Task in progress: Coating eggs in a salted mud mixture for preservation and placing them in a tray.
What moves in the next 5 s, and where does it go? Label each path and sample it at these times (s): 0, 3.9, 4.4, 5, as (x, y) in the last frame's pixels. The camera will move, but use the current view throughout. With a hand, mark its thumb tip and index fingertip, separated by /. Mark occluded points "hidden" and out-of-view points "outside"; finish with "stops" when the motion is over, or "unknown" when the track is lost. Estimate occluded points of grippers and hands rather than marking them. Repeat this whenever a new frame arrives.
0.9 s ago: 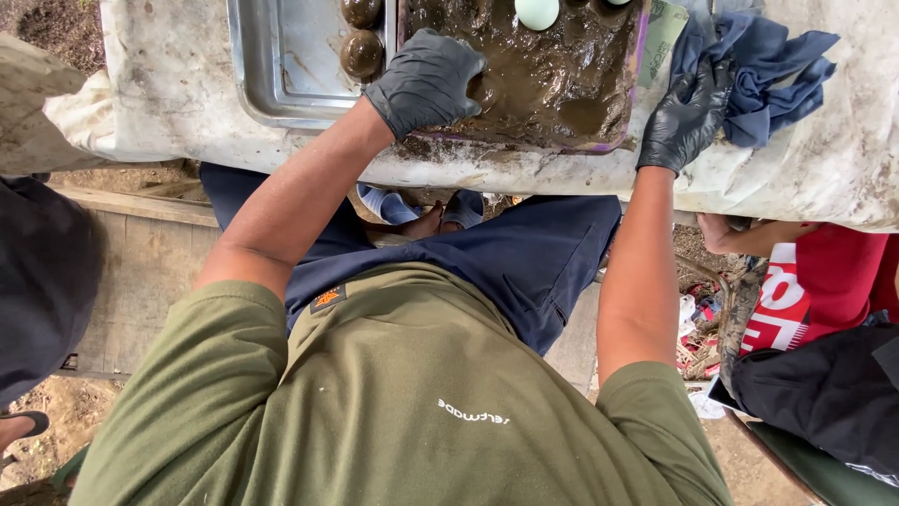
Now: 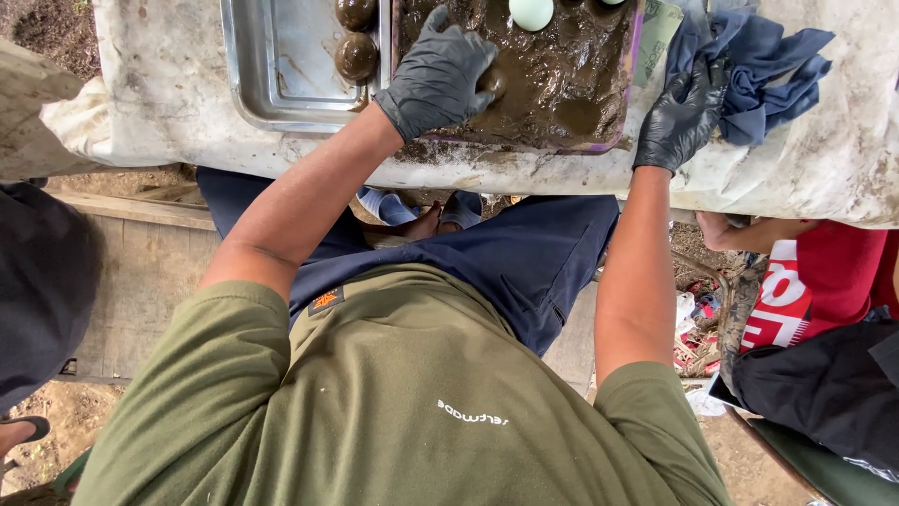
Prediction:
mud-coated egg: (490, 83) outside stops
duck egg: hidden hidden outside (518, 97)
right hand: (701, 92)/(705, 72) (702, 89)/(707, 67) (709, 89)/(721, 64) (683, 77)/(695, 62)

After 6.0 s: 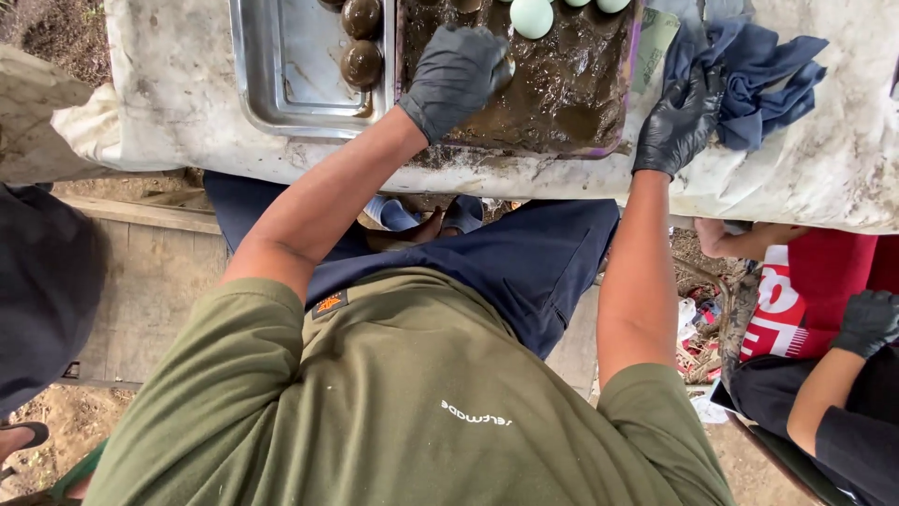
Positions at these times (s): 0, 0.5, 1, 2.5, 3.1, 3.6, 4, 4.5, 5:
duck egg: (501, 67) (489, 94) (500, 99) (502, 96) (520, 87) (500, 85) (514, 97) (502, 89) (523, 90)
left hand: (510, 69)/(498, 69) (503, 102)/(496, 101) (509, 91)/(496, 96) (496, 98)/(501, 86) (517, 93)/(513, 87) (508, 72)/(493, 71) (504, 108)/(512, 101) (502, 99)/(506, 74) (526, 97)/(515, 84)
right hand: (664, 91)/(675, 77) (675, 99)/(685, 81) (695, 106)/(700, 82) (689, 110)/(704, 86) (698, 101)/(705, 78) (694, 100)/(708, 82) (694, 100)/(701, 79) stops

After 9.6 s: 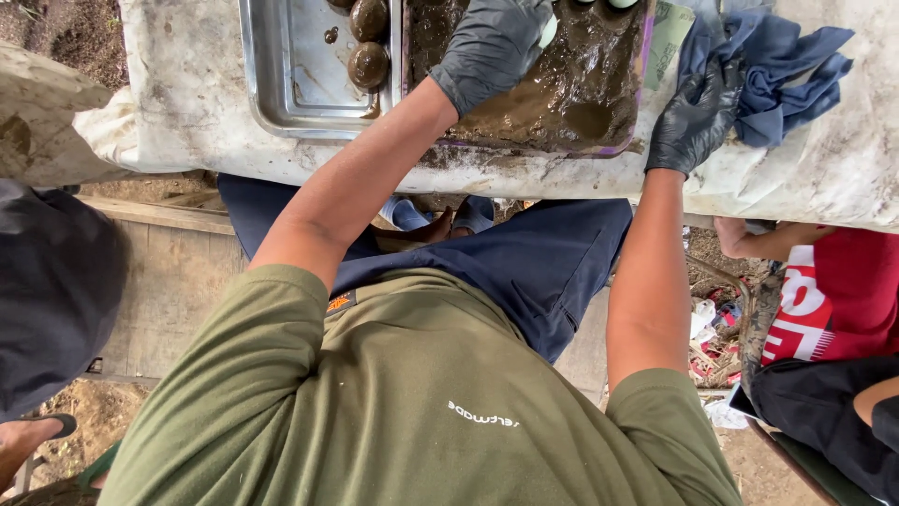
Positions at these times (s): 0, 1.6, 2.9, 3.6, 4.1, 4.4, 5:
duck egg: (544, 29) (510, 62) (527, 67) (544, 82) (537, 78) (530, 69) (548, 77)
left hand: (544, 44)/(535, 20) (523, 72)/(511, 53) (534, 71)/(524, 60) (544, 36)/(553, 41) (517, 85)/(534, 69) (531, 62)/(525, 63) (554, 97)/(547, 72)
right hand: (720, 93)/(721, 67) (708, 67)/(716, 55) stops

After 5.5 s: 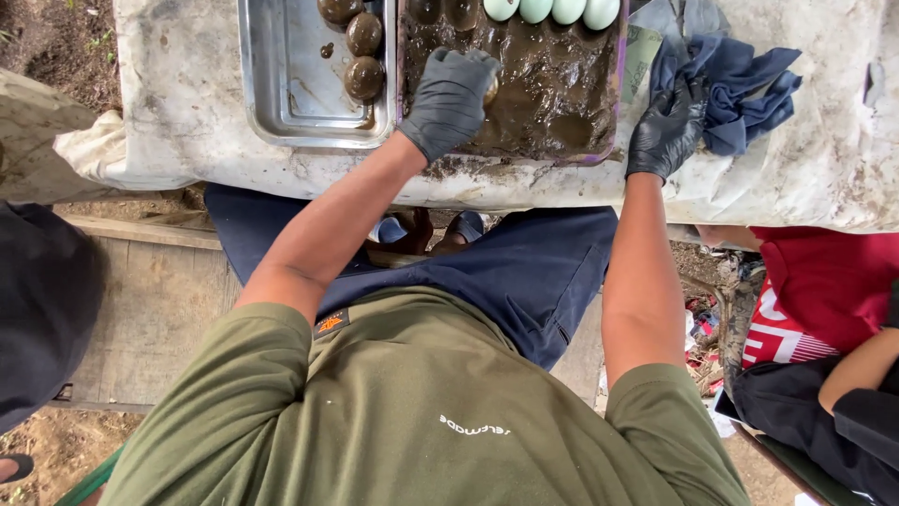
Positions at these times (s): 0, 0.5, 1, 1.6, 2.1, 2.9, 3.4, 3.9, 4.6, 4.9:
duck egg: (487, 89) (487, 86) (505, 90) (507, 96) (478, 79) (491, 89) (496, 70) (498, 118) (467, 74) (460, 74)
left hand: (483, 84)/(494, 79) (480, 92)/(484, 86) (504, 91)/(518, 65) (503, 101)/(501, 96) (474, 75)/(480, 60) (500, 101)/(492, 76) (481, 48)/(483, 67) (493, 96)/(490, 57) (465, 71)/(461, 69) (447, 68)/(449, 77)
right hand: (671, 90)/(681, 78) (670, 102)/(684, 80) (668, 92)/(680, 79) (667, 93)/(681, 82) (670, 92)/(685, 82) (666, 110)/(682, 84) stops

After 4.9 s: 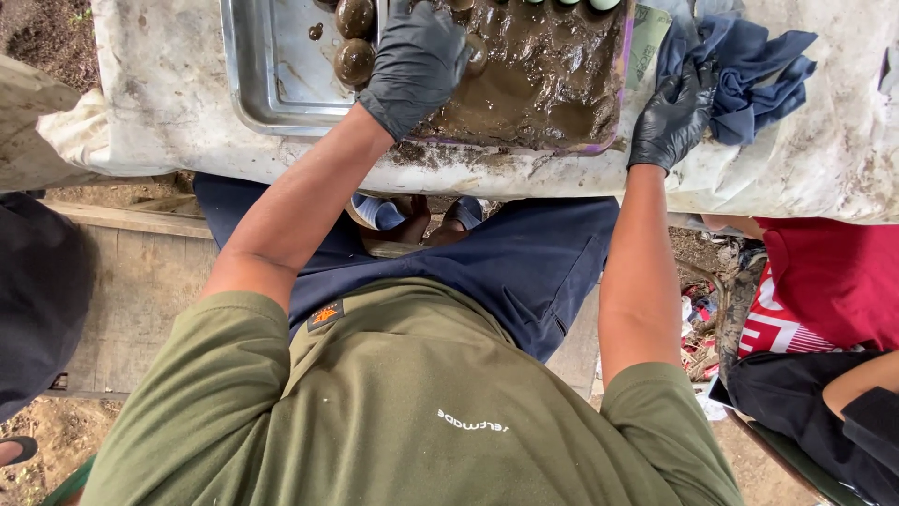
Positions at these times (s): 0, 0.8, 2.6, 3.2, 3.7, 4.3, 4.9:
duck egg: (471, 55) (498, 54) (496, 51) (494, 53) (498, 35) (534, 63) (479, 47)
left hand: (457, 48)/(459, 58) (512, 65)/(505, 33) (494, 55)/(488, 35) (512, 48)/(471, 43) (495, 43)/(494, 19) (537, 83)/(535, 39) (481, 55)/(474, 14)
right hand: (678, 92)/(691, 67) (670, 109)/(692, 70) (677, 92)/(698, 80) (678, 90)/(696, 77) (693, 103)/(694, 77) (681, 86)/(693, 68) (665, 90)/(687, 68)

